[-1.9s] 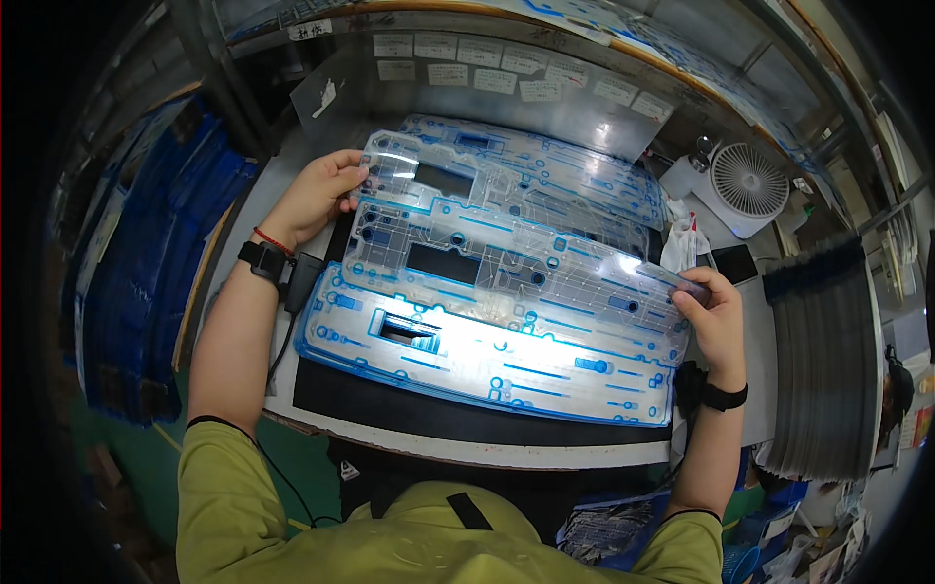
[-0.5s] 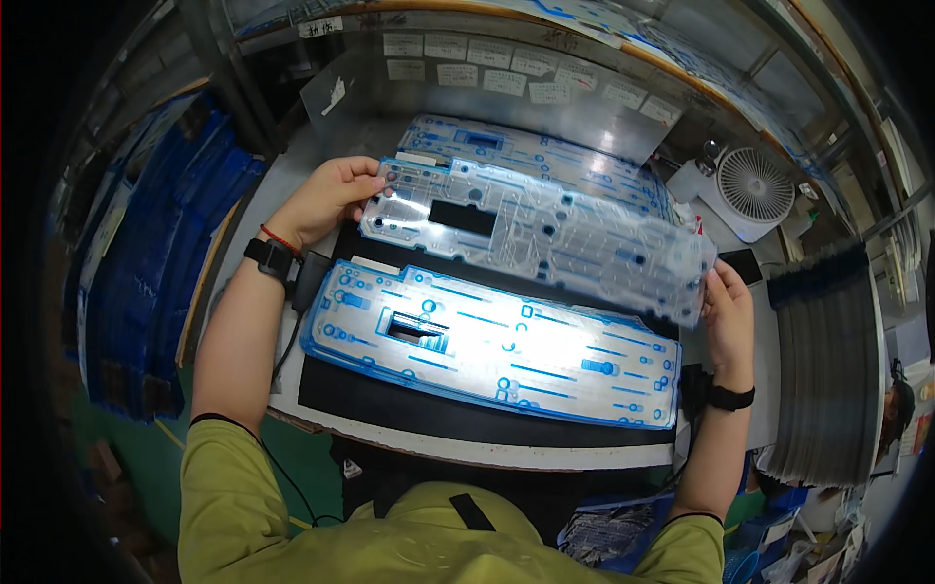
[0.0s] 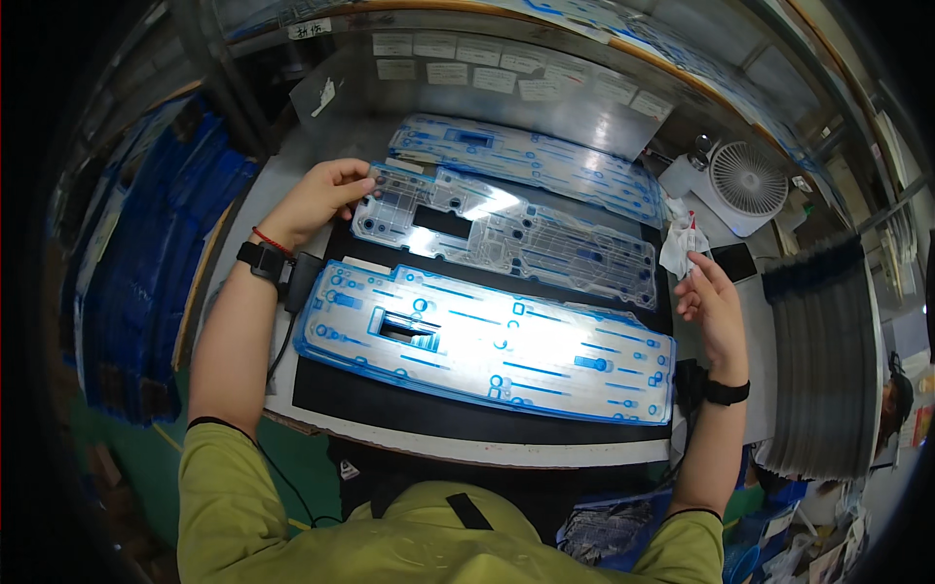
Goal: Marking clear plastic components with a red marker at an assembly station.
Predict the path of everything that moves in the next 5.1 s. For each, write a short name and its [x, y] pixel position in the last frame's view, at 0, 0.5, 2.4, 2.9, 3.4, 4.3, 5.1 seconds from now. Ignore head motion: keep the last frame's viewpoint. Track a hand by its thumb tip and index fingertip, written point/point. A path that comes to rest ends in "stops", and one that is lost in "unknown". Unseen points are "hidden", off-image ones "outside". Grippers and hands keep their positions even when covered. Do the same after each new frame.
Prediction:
clear keyboard membrane sheet: [511, 237] [526, 233] [533, 156] [533, 156] [533, 156] [533, 156] hidden
clear keyboard membrane sheet: hidden hidden [518, 281] [524, 258] [525, 233] [533, 217] [533, 157]
left hand: [373, 181]/[381, 183] [360, 179]/[375, 174] [373, 197]/[388, 190] [372, 173]/[387, 181] [369, 173]/[377, 176] [370, 171]/[380, 163] [365, 161]/[385, 170]
right hand: [696, 268]/[687, 259] [694, 269]/[675, 275] [667, 300]/[665, 289] [674, 289]/[671, 284] [693, 270]/[684, 271] [692, 276]/[691, 262] [673, 290]/[671, 285]

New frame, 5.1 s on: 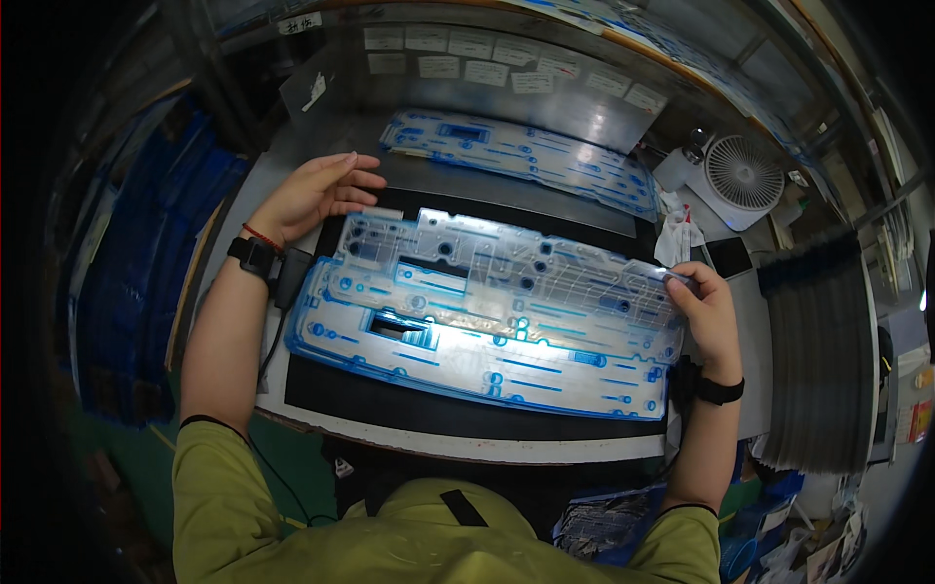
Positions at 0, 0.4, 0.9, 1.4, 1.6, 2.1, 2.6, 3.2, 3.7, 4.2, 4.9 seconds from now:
clear keyboard membrane sheet: [514, 277] [521, 239] [526, 224] [529, 221] [529, 215] [505, 220] [506, 207] [523, 151] stops
clear keyboard membrane sheet: hidden [490, 335] [490, 335] [490, 335] [490, 335] [490, 335] [505, 277] [507, 271] [520, 236] [523, 216] [526, 227]
left hand: [355, 155]/[376, 165] [366, 184]/[372, 192] [363, 170]/[371, 180] [356, 159]/[367, 160] [364, 170]/[373, 159] [367, 177]/[376, 171] [364, 171]/[375, 164] [346, 145]/[368, 149] [363, 172]/[375, 174] [362, 166]/[373, 172] [348, 153]/[362, 162]
right hand: [668, 285]/[666, 280] [685, 266]/[679, 264] [706, 259]/[694, 265] [699, 263]/[692, 260] [682, 273]/[683, 257] [635, 364]/[633, 303] [651, 310]/[657, 281] [653, 307]/[660, 278] [676, 276]/[675, 265] [702, 259]/[689, 267] [710, 259]/[698, 261]

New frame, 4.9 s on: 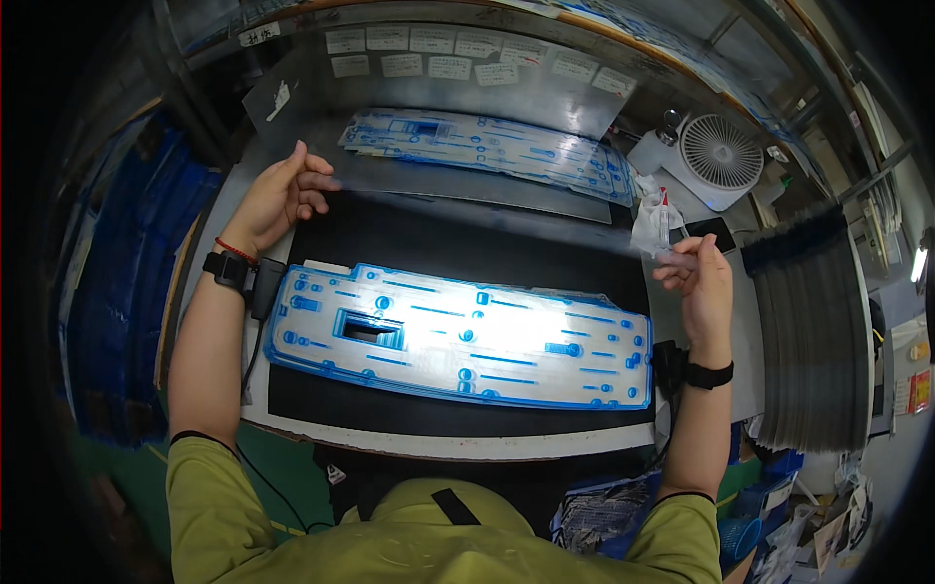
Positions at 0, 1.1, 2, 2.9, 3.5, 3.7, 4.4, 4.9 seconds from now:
clear keyboard membrane sheet: [494, 219] [472, 217] [471, 168] [487, 136] stops
clear keyboard membrane sheet: [465, 333] [465, 333] [476, 290] [491, 216] [494, 211] [497, 203] [495, 209] [477, 214]
left hand: [313, 158]/[328, 166] [331, 178]/[340, 177] [313, 159]/[326, 156] [330, 172]/[340, 178] [328, 170]/[335, 178] [319, 163]/[326, 172] [328, 176]/[337, 173] [333, 183]/[341, 174]
right hand: [690, 240]/[677, 243] [623, 336]/[624, 266] [643, 281]/[641, 265] [673, 246]/[660, 246] [680, 241]/[669, 250] [687, 242]/[672, 252] [662, 251]/[665, 227] [617, 342]/[613, 296]

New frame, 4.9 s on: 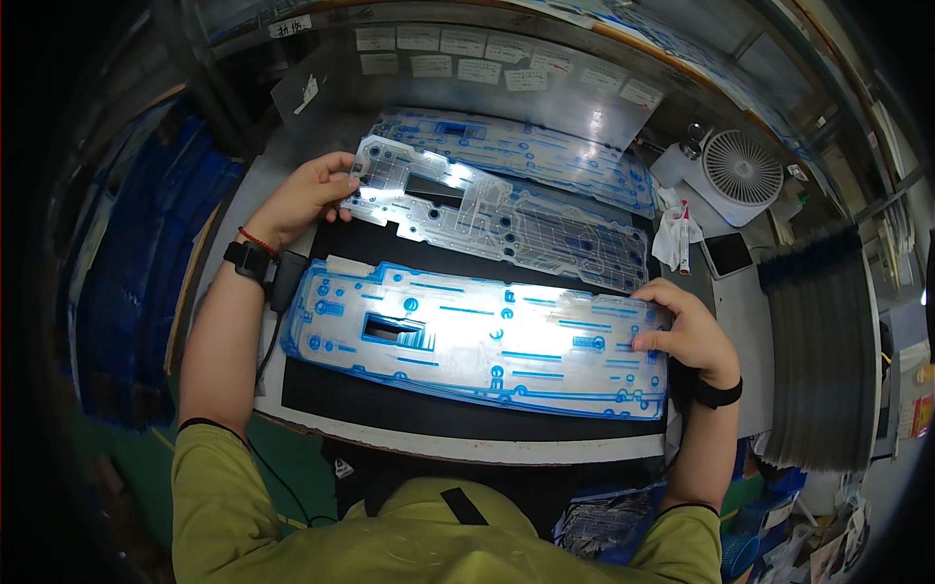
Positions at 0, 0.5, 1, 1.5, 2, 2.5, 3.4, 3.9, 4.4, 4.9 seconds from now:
clear keyboard membrane sheet: [501, 219] [516, 149] stops
clear keyboard membrane sheet: [489, 330] [499, 290] [515, 226] [520, 215] [522, 231] [520, 214] [517, 224] [494, 280] [497, 290] [497, 290]
white marker with red tip: [685, 234] [685, 234] hidden hidden hidden hidden hidden [685, 235] [703, 268] [607, 363]
red marker cap: [685, 209] [685, 209] [685, 209] [685, 209] [685, 209] [685, 209] [685, 209] [686, 210] [648, 274] [539, 396]
left hand: [360, 180]/[367, 171] [342, 151]/[359, 152] [355, 174]/[364, 175] [355, 167]/[363, 172] [342, 153]/[352, 160] [353, 171]/[362, 168] [354, 175]/[362, 172] [350, 180]/[360, 180] [348, 166]/[368, 158] [529, 425]/[525, 404]
right hand: [633, 352]/[632, 307] [651, 309]/[662, 273] [688, 259]/[681, 247] [708, 254]/[691, 259] [713, 257]/[698, 254] [690, 266]/[692, 241] [691, 271]/[685, 234] [676, 269]/[680, 253] [722, 258]/[728, 254] [632, 366]/[636, 337]

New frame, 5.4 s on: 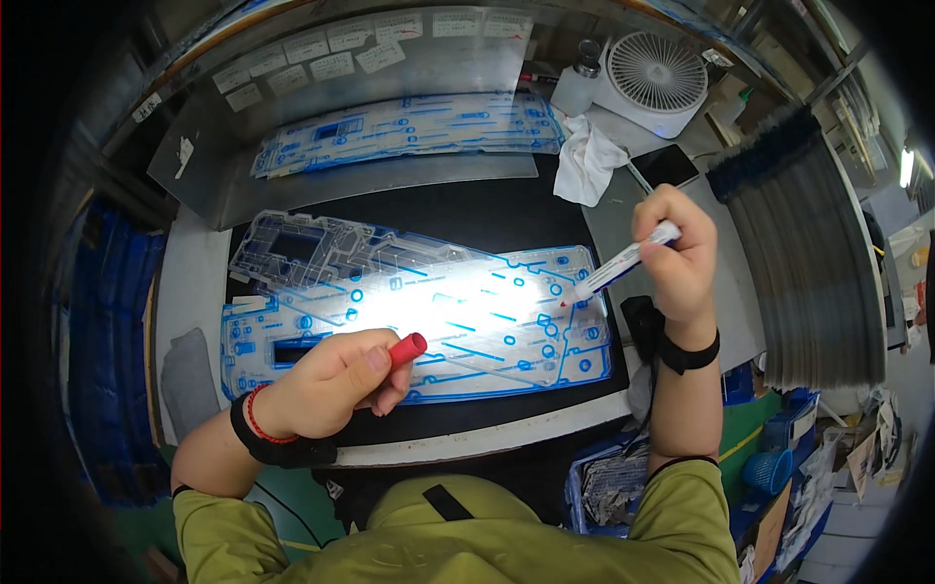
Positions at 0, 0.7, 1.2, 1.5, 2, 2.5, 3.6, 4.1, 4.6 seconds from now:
clear keyboard membrane sheet: [402, 288] [402, 288] [402, 288] [402, 288] [402, 288] [403, 272] outside hidden hidden
clear keyboard membrane sheet: [424, 343] [424, 343] [424, 343] [424, 343] [424, 343] [424, 343] [424, 343] [424, 343] [402, 290]
white marker with red tip: [621, 264] [538, 299] [511, 315] [504, 335] [500, 322] [591, 169] stops
red marker cap: [405, 350] [428, 347] [418, 349] [422, 367] [419, 348] [576, 141] stops
left hand: [387, 351]/[400, 391] [413, 358]/[424, 374] [428, 377]/[420, 381] [432, 391]/[415, 395] [420, 374]/[436, 356] [228, 211]/[242, 220] outside outside/[391, 12] [215, 205]/[244, 212]
right hand: [641, 250]/[647, 238] [593, 299]/[593, 265] [558, 330]/[556, 300] [554, 338]/[540, 326] [548, 335]/[526, 306] [601, 195]/[608, 176] [625, 158]/[615, 149] [560, 260]/[554, 228] [572, 239]/[570, 223]

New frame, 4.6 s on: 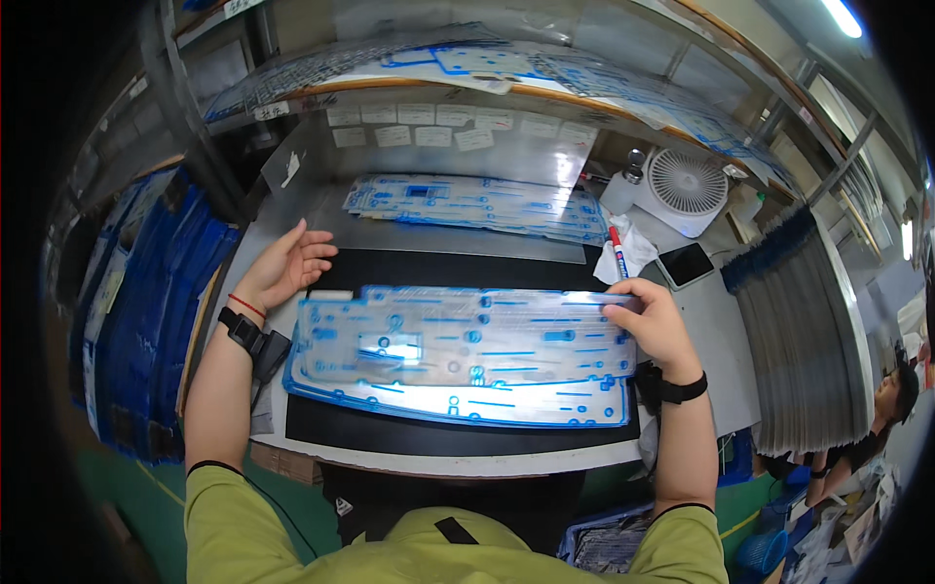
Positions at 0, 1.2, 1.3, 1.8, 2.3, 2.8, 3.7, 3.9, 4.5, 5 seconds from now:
clear keyboard membrane sheet: [470, 336] [478, 291] [476, 290] [477, 288] [476, 261] [479, 237] [480, 256] [480, 255] [482, 257] [464, 256]
left hand: [308, 225]/[331, 239] [337, 230]/[360, 248] [337, 235]/[356, 249] [343, 240]/[355, 249] [336, 231]/[344, 235] [324, 218]/[332, 225] [339, 230]/[348, 226] [340, 230]/[348, 227] [330, 218]/[351, 225] [341, 235]/[348, 229]
right hand: [606, 315]/[606, 302] [620, 292]/[620, 282] [621, 292]/[621, 281] [620, 292]/[620, 281] [633, 273]/[624, 282] [646, 266]/[634, 276] [632, 274]/[632, 262] [633, 272]/[632, 260] [635, 274]/[635, 262] [608, 316]/[604, 302]

